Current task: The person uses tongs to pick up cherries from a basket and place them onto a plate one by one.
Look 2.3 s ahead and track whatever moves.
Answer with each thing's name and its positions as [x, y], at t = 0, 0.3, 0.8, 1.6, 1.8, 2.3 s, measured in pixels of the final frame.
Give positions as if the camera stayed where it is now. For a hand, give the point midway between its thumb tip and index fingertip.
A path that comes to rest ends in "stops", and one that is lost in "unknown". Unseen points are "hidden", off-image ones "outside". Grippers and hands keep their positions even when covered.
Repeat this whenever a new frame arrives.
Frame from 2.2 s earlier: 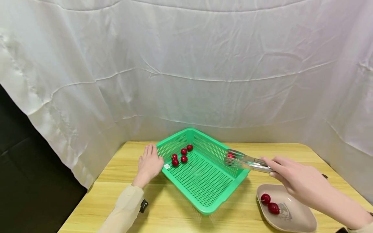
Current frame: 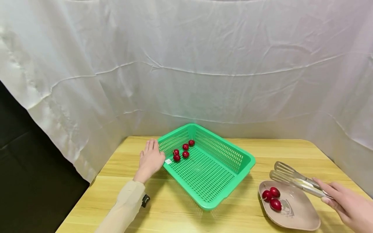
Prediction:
metal tongs: [312, 186] [305, 172] [272, 155] [231, 143] [226, 142] [216, 143]
right hand: [313, 185] [306, 172] [276, 157] [232, 143] [226, 142] [216, 143]

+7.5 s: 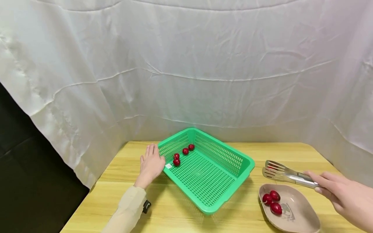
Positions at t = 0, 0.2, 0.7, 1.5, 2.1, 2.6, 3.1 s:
metal tongs: [304, 179] [313, 188] [308, 185] [300, 179] [267, 162] [245, 155] [229, 150]
red cherry: [271, 170] [279, 177] [288, 205] stops
right hand: [304, 180] [311, 188] unknown

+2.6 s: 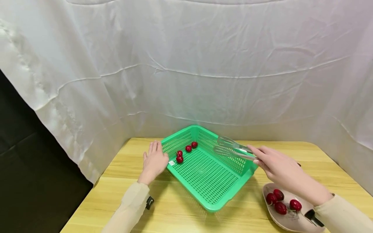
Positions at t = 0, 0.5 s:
metal tongs: [249, 153] [233, 148]
right hand: [251, 154] [234, 150]

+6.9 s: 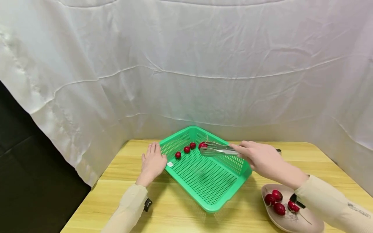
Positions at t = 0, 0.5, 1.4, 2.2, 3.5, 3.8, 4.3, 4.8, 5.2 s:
metal tongs: hidden [249, 151] [285, 162] [308, 181] hidden [320, 182] [302, 166] [274, 152] [257, 147]
red cherry: hidden [215, 144] [246, 151] [269, 169] [289, 195] stops

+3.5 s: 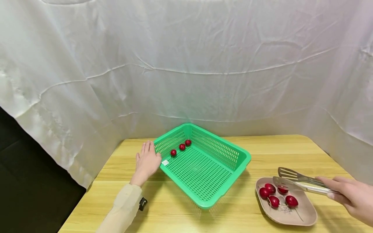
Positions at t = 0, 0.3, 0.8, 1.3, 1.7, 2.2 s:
metal tongs: hidden [312, 175] [295, 159] [267, 147] [250, 143] [226, 138]

